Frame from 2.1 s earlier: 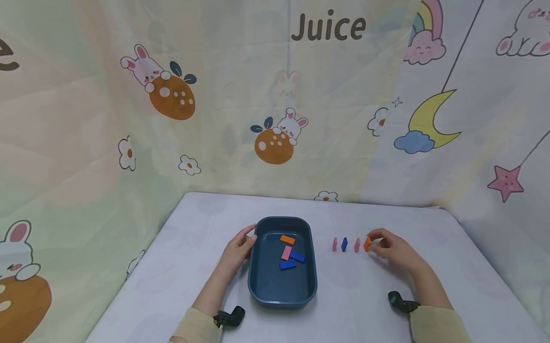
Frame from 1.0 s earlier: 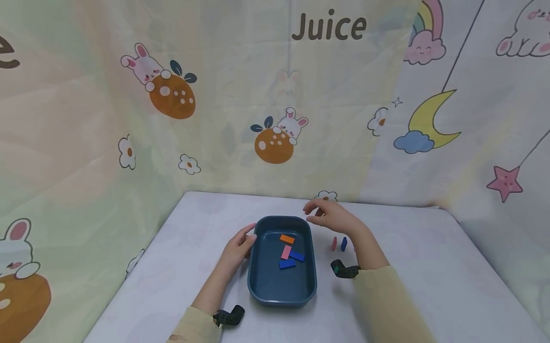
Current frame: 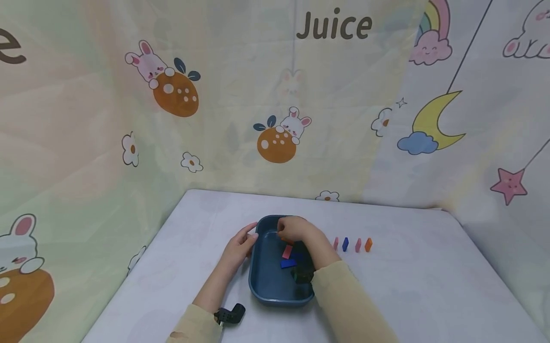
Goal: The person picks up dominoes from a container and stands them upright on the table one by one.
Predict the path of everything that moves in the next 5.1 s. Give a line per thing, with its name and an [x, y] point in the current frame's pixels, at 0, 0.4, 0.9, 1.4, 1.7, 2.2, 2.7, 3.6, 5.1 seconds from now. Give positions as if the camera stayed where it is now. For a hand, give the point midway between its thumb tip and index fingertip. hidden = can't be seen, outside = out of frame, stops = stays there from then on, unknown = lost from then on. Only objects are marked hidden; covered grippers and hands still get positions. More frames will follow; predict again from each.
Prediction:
orange domino: hidden hidden [277, 242] [278, 244] [278, 244] [276, 242] [274, 233] [309, 231] [339, 260]
right hand: [279, 235] [274, 238] [276, 242] [279, 246] [278, 246] [276, 244] [274, 236] [312, 231] [343, 263]

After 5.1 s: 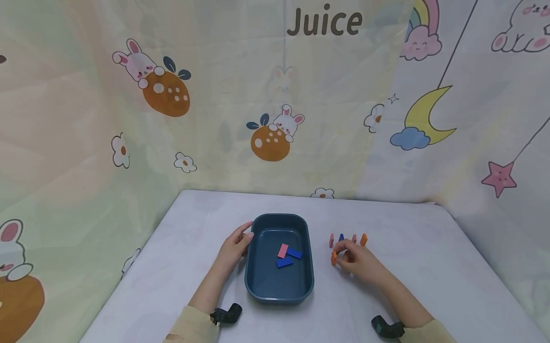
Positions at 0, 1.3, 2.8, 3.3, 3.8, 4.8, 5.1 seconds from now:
pink domino: [283, 251] [283, 251] [282, 252] [274, 243] [274, 244] [270, 231] [274, 226]
right hand: [338, 259] [332, 242] [270, 250] [270, 243] [274, 246] [270, 234] [273, 227]

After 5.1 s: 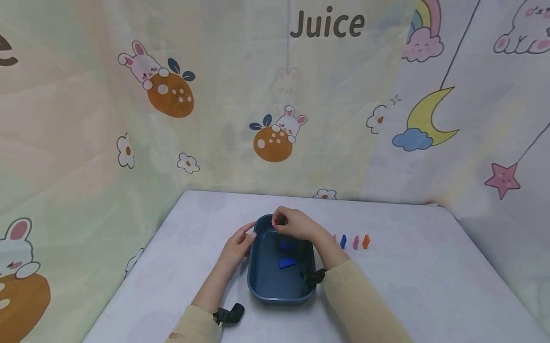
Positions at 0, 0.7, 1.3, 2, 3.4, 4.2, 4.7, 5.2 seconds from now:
pink domino: [276, 226] [293, 219] [325, 232] [349, 254] stops
right hand: [276, 227] [294, 222] [326, 233] [353, 255] [352, 257] [338, 235] [304, 221] [283, 229]

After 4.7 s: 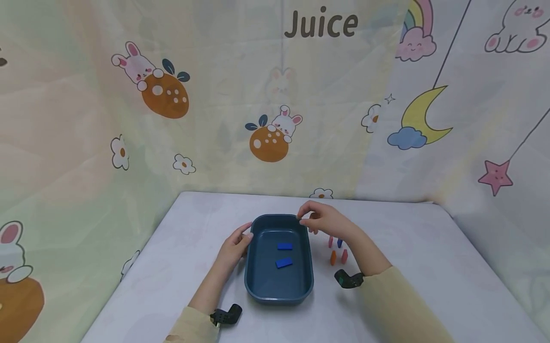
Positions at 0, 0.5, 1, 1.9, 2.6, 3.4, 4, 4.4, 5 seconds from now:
blue domino: [285, 247] [285, 247] [285, 247] [269, 244] [269, 245] [267, 234] [276, 221] [286, 221] [315, 226]
right hand: [301, 220] [280, 229] [273, 242] [270, 245] [270, 247] [268, 236] [277, 223] [287, 222] [318, 226]

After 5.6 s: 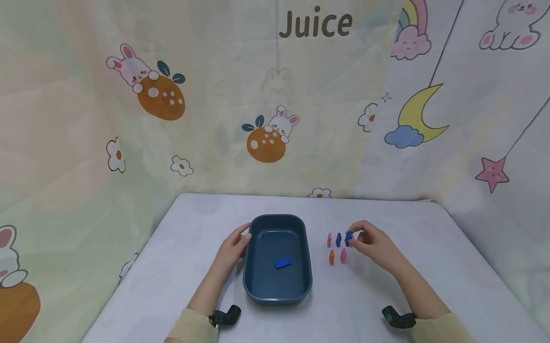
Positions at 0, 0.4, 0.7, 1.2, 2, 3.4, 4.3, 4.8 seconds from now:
blue domino: [348, 238] [356, 250] [355, 255] stops
blue domino: [283, 263] [283, 263] [283, 263] [283, 263] [283, 263] [283, 263] [270, 244] [267, 246]
right hand: [352, 238] [361, 250] [359, 255] [360, 256] [360, 251] [276, 245] [266, 241] [268, 246]

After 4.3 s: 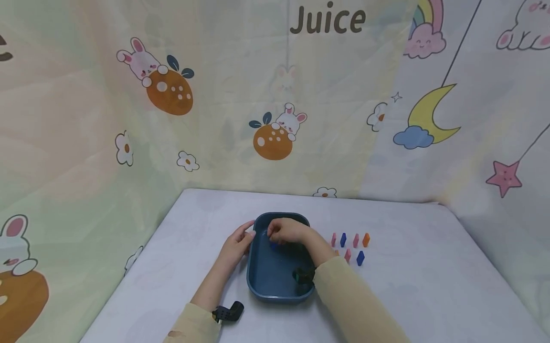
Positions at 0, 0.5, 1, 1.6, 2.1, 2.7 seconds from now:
blue domino: [274, 242] [272, 244] [273, 245] [278, 232] [322, 223] [369, 241]
right hand: [271, 239] [273, 244] [273, 246] [279, 233] [326, 223] [373, 240]

